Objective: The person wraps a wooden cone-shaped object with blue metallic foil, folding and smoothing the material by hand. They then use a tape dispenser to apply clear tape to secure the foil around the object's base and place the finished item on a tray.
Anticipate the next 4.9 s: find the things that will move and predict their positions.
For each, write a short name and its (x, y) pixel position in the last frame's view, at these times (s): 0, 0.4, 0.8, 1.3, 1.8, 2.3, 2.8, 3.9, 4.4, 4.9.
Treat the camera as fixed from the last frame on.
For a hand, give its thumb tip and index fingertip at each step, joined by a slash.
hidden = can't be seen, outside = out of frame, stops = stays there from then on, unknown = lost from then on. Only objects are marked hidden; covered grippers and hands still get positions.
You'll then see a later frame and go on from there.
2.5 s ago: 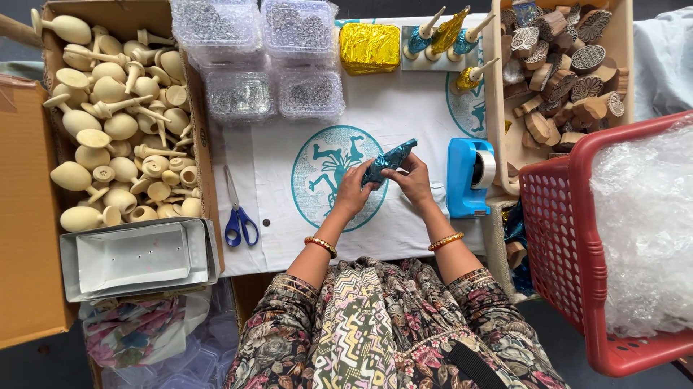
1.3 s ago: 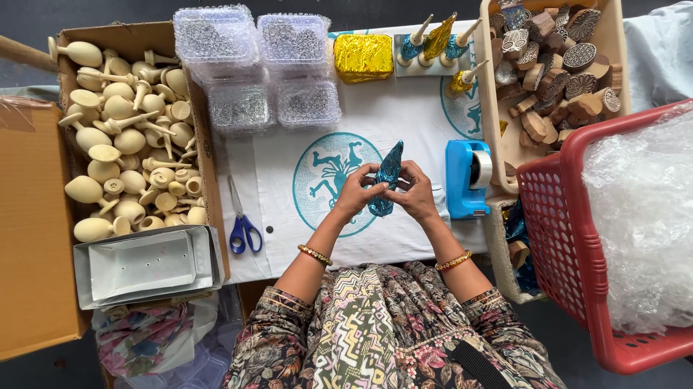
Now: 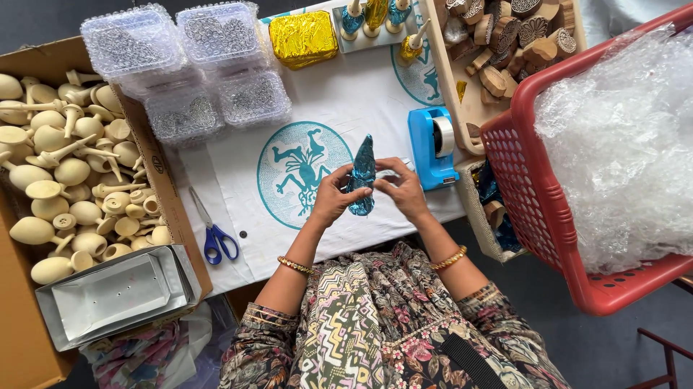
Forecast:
wooden cone wrapped in blue foil: (363, 176) (350, 172) (361, 171) (364, 166) (364, 162) (369, 165) (371, 199) (373, 201) (373, 199) (377, 210)
left hand: (370, 191)/(364, 167) (360, 187)/(352, 164) (369, 187)/(363, 165) (372, 181)/(366, 161) (372, 177)/(367, 157) (371, 181)/(370, 161) (363, 223)/(383, 195) (367, 225)/(384, 196) (368, 221)/(383, 191) (369, 233)/(391, 202)
right hand: (373, 182)/(375, 164) (454, 175)/(461, 167) (443, 171)/(449, 169) (447, 174)/(449, 176) (443, 185)/(452, 183) (442, 193)/(455, 191) (405, 185)/(405, 183) (391, 198)/(391, 184) (386, 186)/(397, 176) (389, 191)/(398, 173)

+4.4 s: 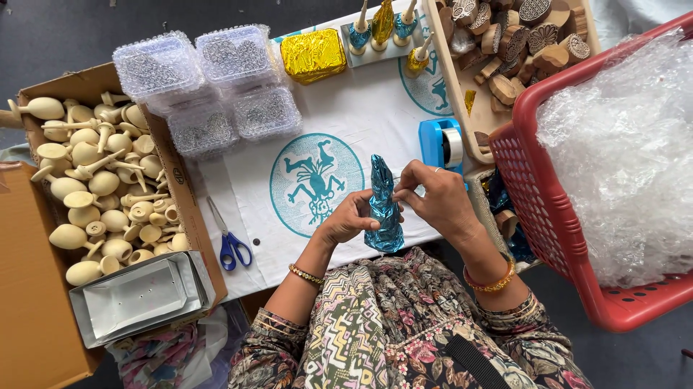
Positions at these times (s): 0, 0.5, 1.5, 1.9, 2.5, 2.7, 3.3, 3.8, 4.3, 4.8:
wooden cone wrapped in blue foil: (383, 205) (388, 216) (387, 194) (365, 165) (355, 162) (352, 158) (376, 142) (370, 148) (364, 158) (353, 156)
left hand: (379, 227)/(395, 198) (379, 239)/(402, 209) (389, 216)/(394, 186) (376, 189)/(357, 154) (371, 181)/(354, 176) (369, 180)/(354, 176) (372, 201)/(350, 162) (347, 166)/(344, 153) (344, 167)/(350, 160) (344, 182)/(335, 161)
right hand: (395, 192)/(406, 183) (399, 198)/(407, 180) (388, 204)/(403, 174) (374, 199)/(378, 172) (363, 189)/(364, 175) (361, 195)/(362, 170) (361, 170)/(366, 155) (358, 182)/(361, 162) (351, 190)/(354, 158) (345, 184)/(363, 148)

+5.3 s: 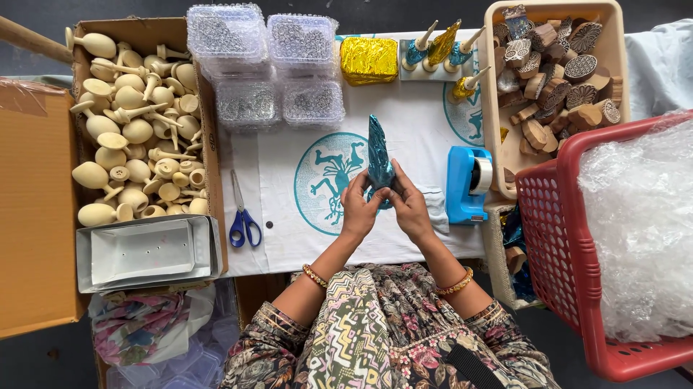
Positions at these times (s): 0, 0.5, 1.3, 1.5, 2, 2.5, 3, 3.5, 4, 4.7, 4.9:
wooden cone wrapped in blue foil: (379, 159) (381, 156) (411, 169) (416, 172) (418, 175) (431, 181) (431, 185) (429, 189) (432, 184) (425, 170) (421, 172)
left hand: (389, 188)/(376, 169) (391, 187)/(379, 176) (387, 182)/(388, 171) (388, 184)/(389, 175) (393, 182)/(390, 183) (399, 182)/(391, 183) (400, 188)/(395, 187) (405, 196)/(402, 178) (404, 193)/(401, 185) (390, 172)/(386, 176) (382, 167)/(382, 175)
right hand: (385, 191)/(393, 159) (390, 188)/(400, 159) (402, 189)/(404, 169) (407, 191)/(404, 165) (409, 196)/(405, 164) (413, 201)/(415, 162) (411, 202)/(413, 165) (412, 201)/(417, 168) (410, 202)/(418, 166) (403, 191)/(414, 158) (397, 190)/(412, 159)

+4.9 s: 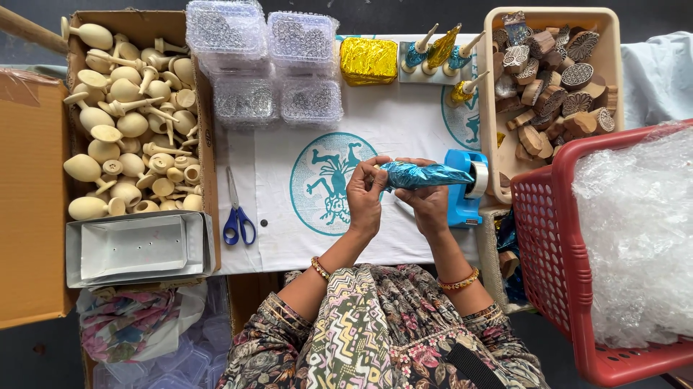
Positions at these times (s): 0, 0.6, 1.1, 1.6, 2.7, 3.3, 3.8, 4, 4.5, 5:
wooden cone wrapped in blue foil: (421, 175) (414, 177) (407, 171) (416, 146) (405, 159) (413, 152) (421, 154) (420, 155) (413, 160) (419, 155)
left hand: (383, 170)/(382, 177) (377, 163)/(377, 175) (379, 165)/(378, 178) (393, 175)/(392, 160) (394, 183)/(396, 182) (395, 179)/(391, 175) (400, 181)/(399, 172) (396, 177)/(398, 172) (389, 177)/(392, 178) (399, 189)/(396, 175)
right hand: (397, 193)/(412, 163) (387, 194)/(407, 163) (387, 190)/(399, 166) (398, 173)/(409, 155) (406, 175)/(407, 170) (405, 183)/(405, 168) (397, 183)/(401, 173) (399, 182)/(399, 175) (394, 188)/(395, 179) (398, 182)/(398, 174)

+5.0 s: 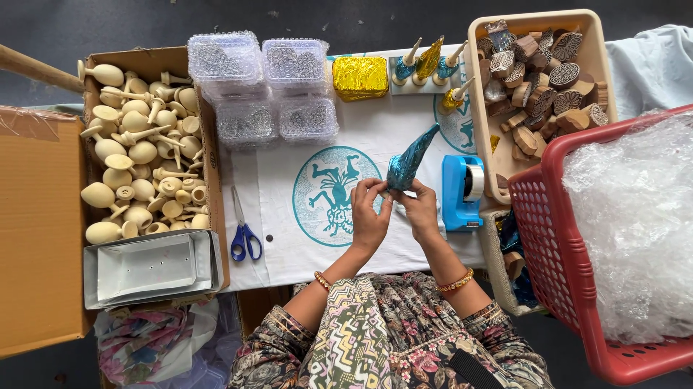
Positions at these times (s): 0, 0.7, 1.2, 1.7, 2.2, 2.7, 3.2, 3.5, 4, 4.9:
wooden cone wrapped in blue foil: (408, 163) (395, 163) (392, 167) (395, 171) (391, 171) (385, 171) (380, 171) (382, 170) (396, 183) (386, 179)
left hand: (391, 197)/(387, 184) (388, 195)/(381, 182) (385, 199)/(376, 180) (394, 202)/(381, 185) (385, 200)/(374, 184) (380, 202)/(368, 177) (384, 202)/(367, 178) (385, 202)/(368, 178) (394, 210)/(382, 183) (390, 208)/(380, 179)
right hand: (391, 191)/(391, 183) (391, 194)/(401, 172) (389, 196)/(391, 187) (388, 200)/(394, 191) (385, 202)/(400, 156) (379, 202)/(385, 171) (383, 186)/(400, 152) (384, 179)/(393, 158) (415, 182)/(400, 142) (401, 175)/(402, 168)

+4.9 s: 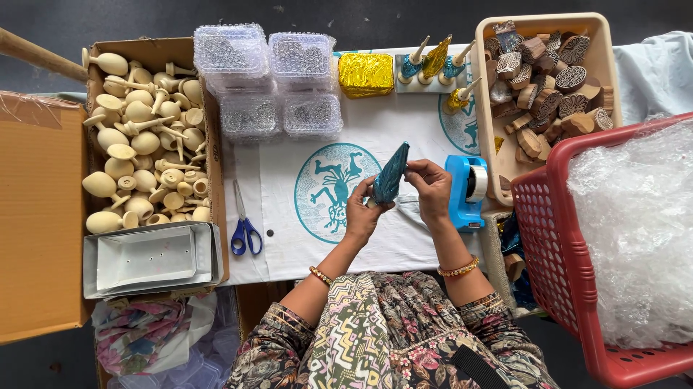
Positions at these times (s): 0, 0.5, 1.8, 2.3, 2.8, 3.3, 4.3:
wooden cone wrapped in blue foil: (390, 175) (385, 172) (412, 210) stops
left hand: (393, 204)/(383, 175) (387, 193)/(369, 174) (408, 216)/(420, 217) (403, 219)/(413, 214) (404, 219)/(414, 212) (406, 220)/(401, 215) (400, 219)/(407, 213)
right hand: (406, 172)/(407, 165) (379, 178)/(392, 161) (425, 219)/(439, 210) (417, 223)/(432, 206) (410, 226)/(423, 209) (411, 224)/(422, 213) (413, 220)/(425, 215)

